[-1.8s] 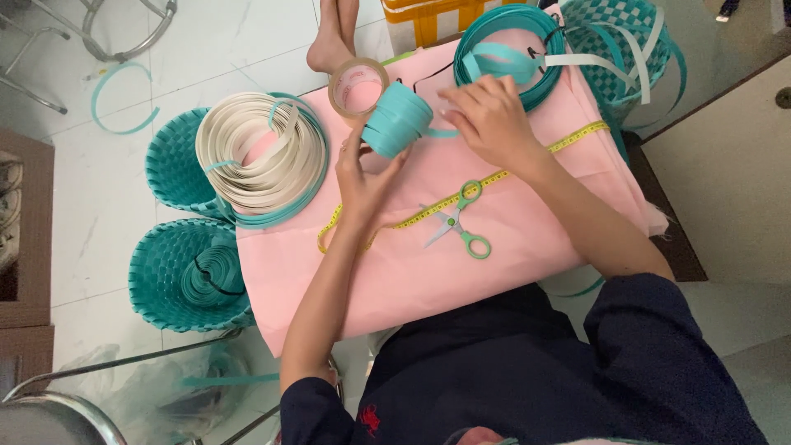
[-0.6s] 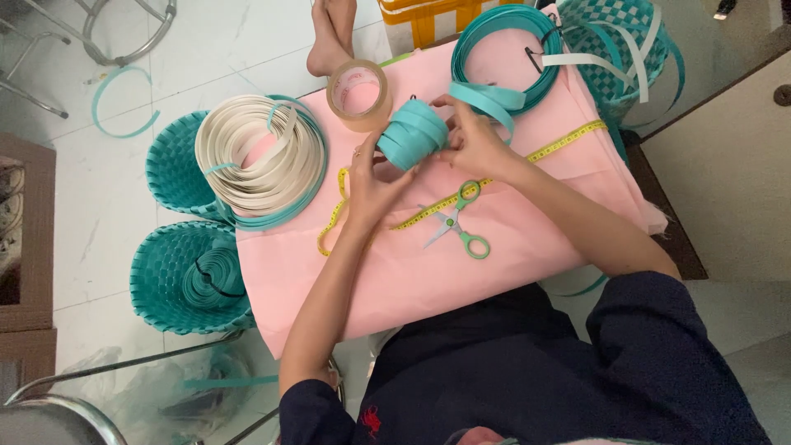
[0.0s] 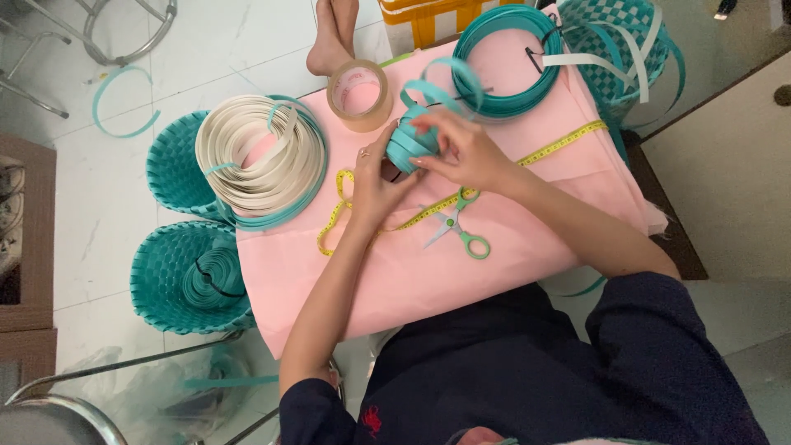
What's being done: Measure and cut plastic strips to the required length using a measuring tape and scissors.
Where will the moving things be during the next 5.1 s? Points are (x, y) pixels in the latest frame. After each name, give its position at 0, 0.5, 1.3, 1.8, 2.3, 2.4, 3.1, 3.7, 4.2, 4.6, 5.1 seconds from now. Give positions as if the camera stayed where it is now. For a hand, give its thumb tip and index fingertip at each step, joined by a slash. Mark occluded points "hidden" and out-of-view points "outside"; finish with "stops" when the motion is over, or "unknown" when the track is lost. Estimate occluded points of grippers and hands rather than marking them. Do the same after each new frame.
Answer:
light turquoise plastic strip roll: (412, 142) (417, 136) (415, 139) (415, 139) (417, 139) (422, 137) (422, 139) (427, 139) (436, 132) (415, 135) (410, 133)
left hand: (425, 169)/(393, 121) (427, 175)/(395, 125) (424, 174)/(393, 125) (426, 177)/(394, 126) (425, 178)/(398, 126) (431, 180)/(406, 126) (428, 176)/(397, 126) (432, 175)/(401, 124) (428, 178)/(414, 126) (426, 168)/(393, 117) (426, 163)/(388, 114)
right hand: (415, 161)/(413, 121) (420, 152)/(415, 128) (432, 178)/(420, 136) (425, 169)/(420, 162) (445, 112)/(420, 155) (429, 136)/(416, 165) (442, 174)/(433, 183) (446, 216)/(435, 214) (428, 186)/(427, 184) (456, 226)/(451, 221) (511, 222)/(507, 213)

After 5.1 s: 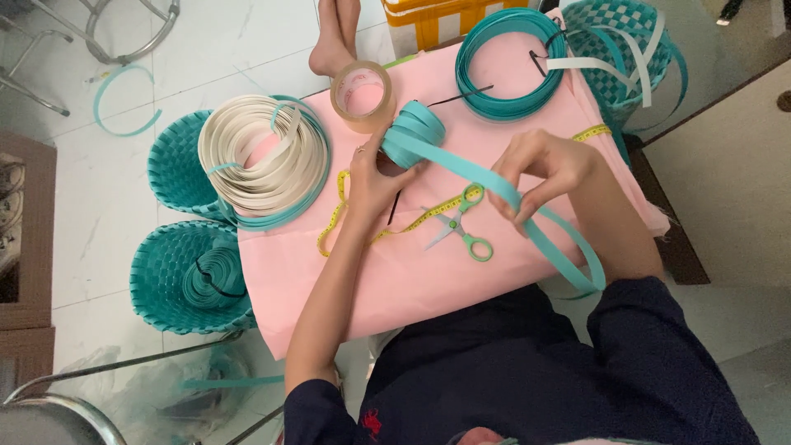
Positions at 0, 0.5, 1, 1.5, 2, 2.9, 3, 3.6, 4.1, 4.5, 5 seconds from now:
light turquoise plastic strip roll: (413, 135) (412, 136) (425, 140) (419, 143) (422, 143) (427, 127) (425, 132) (425, 128) (419, 130) (420, 125) (401, 125)
yellow measuring tape: (442, 206) (442, 206) (442, 206) (442, 206) (443, 202) (423, 208) (424, 207) (415, 209) (388, 214) (396, 208) (384, 208)
left hand: (428, 164)/(391, 116) (424, 169)/(388, 114) (408, 183)/(414, 167) (329, 193)/(332, 199) (355, 140)/(366, 128) (360, 166)/(375, 148) (360, 164)/(369, 140) (387, 185)/(388, 166) (387, 175)/(376, 179) (382, 173)/(381, 166) (390, 186)/(356, 137)
right hand: (513, 224)/(510, 216) (632, 90)/(608, 98) (468, 150)/(458, 153) (473, 69)/(479, 60) (360, 222)/(368, 209) (387, 158)/(385, 148) (392, 152)/(389, 142) (388, 167)/(381, 138) (371, 177)/(373, 160) (372, 172)/(377, 145) (383, 161)/(387, 159)

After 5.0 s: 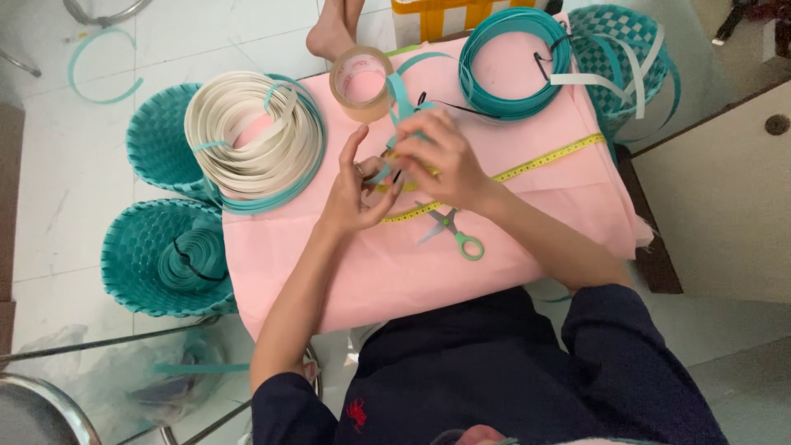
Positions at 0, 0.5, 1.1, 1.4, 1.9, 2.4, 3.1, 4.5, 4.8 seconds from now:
light turquoise plastic strip roll: (413, 121) (412, 143) (422, 133) (422, 120) (423, 126) (424, 128) (425, 123) (426, 130) (425, 131)
yellow measuring tape: (410, 213) (406, 187) (424, 179) (409, 182) (403, 182) (394, 163) (380, 150) (370, 137) (370, 137)
left hand: (396, 182)/(365, 130) (373, 168)/(372, 166) (395, 165)/(396, 160) (389, 168)/(385, 158) (382, 159)/(383, 148) (382, 156)/(375, 135) (350, 144)/(346, 131) (312, 131)/(304, 122) (309, 130)/(302, 122)
right hand: (392, 157)/(397, 155) (426, 126)/(421, 126) (439, 107)/(441, 113) (404, 152)/(402, 154) (397, 162)/(396, 151) (395, 166)/(403, 159) (404, 153)/(395, 147) (420, 136)/(412, 132) (421, 137)/(410, 133)

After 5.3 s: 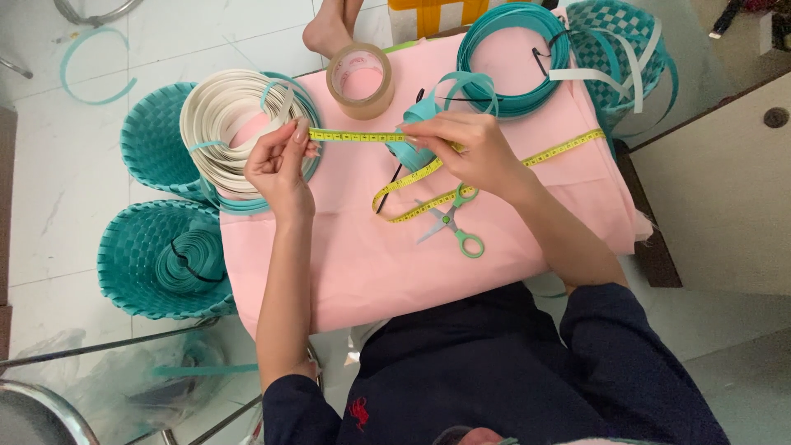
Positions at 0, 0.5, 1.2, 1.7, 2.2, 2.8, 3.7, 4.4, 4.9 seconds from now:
yellow measuring tape: (361, 137) (365, 141) (402, 186) (382, 159) (381, 160) (397, 174) (386, 162) (395, 173) (393, 160)
left hand: (300, 130)/(294, 122) (314, 126)/(308, 122) (383, 171)/(383, 170) (342, 159)/(343, 163) (345, 152)/(347, 163) (383, 169)/(385, 174) (355, 157)/(360, 170) (385, 173)/(385, 181) (356, 161)/(362, 174)
right hand: (416, 134)/(403, 133) (415, 135)/(408, 136) (400, 168)/(390, 165) (415, 148)/(411, 149) (417, 148)/(415, 151) (401, 165)/(394, 166) (416, 149)/(412, 149) (403, 167)/(397, 163) (422, 148)/(417, 148)

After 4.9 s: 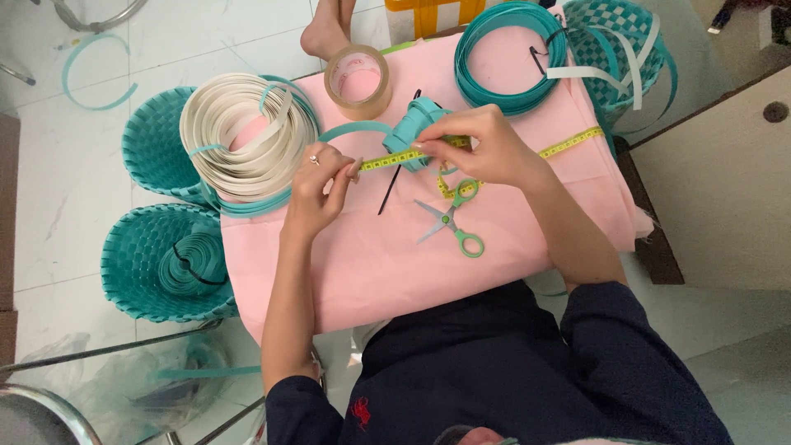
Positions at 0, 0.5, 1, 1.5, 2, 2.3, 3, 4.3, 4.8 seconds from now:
left hand: (354, 162)/(359, 174) (355, 160)/(361, 173) (372, 167)/(386, 163) (379, 170)/(384, 178) (358, 162)/(365, 174) (353, 158)/(363, 168) (386, 172)/(390, 176) (358, 170)/(362, 188) (360, 167)/(360, 188)
right hand: (418, 148)/(413, 147) (420, 144)/(416, 147) (406, 155)/(405, 158) (403, 169)/(397, 166) (424, 150)/(422, 147) (423, 146)/(422, 146) (404, 165)/(400, 162) (416, 155)/(414, 154) (425, 142)/(423, 146)

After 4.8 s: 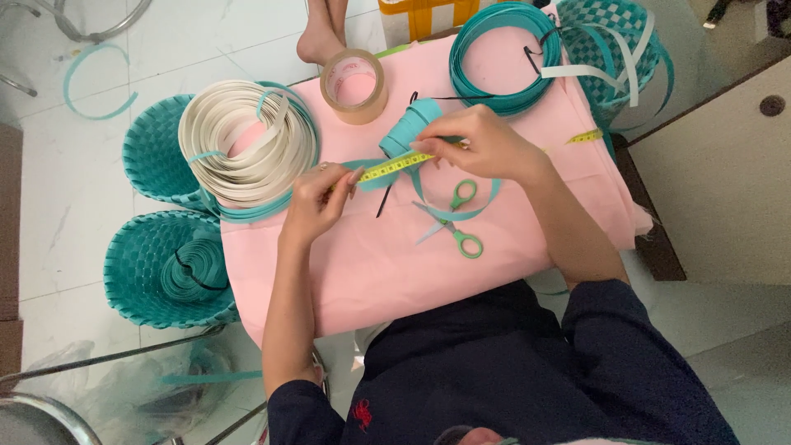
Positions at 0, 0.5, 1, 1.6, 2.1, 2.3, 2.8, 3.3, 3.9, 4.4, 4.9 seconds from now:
yellow measuring tape: (393, 166) (389, 177) (387, 172) (389, 170) (395, 163) (395, 162) (392, 161) (379, 180) (400, 173) stops
left hand: (355, 171)/(356, 192) (366, 176)/(365, 194) (360, 171)/(362, 192) (362, 169)/(363, 191) (354, 171)/(357, 188) (355, 171)/(356, 189) (353, 163)/(355, 182) (351, 160)/(363, 133) (388, 175)/(393, 181) stops
right hand: (418, 144)/(416, 149) (403, 176)/(395, 169) (404, 162)/(399, 161) (409, 157)/(406, 156) (427, 144)/(422, 143) (428, 144)/(424, 143) (425, 142)/(421, 144) (400, 164)/(396, 166) (402, 162)/(399, 165) stops

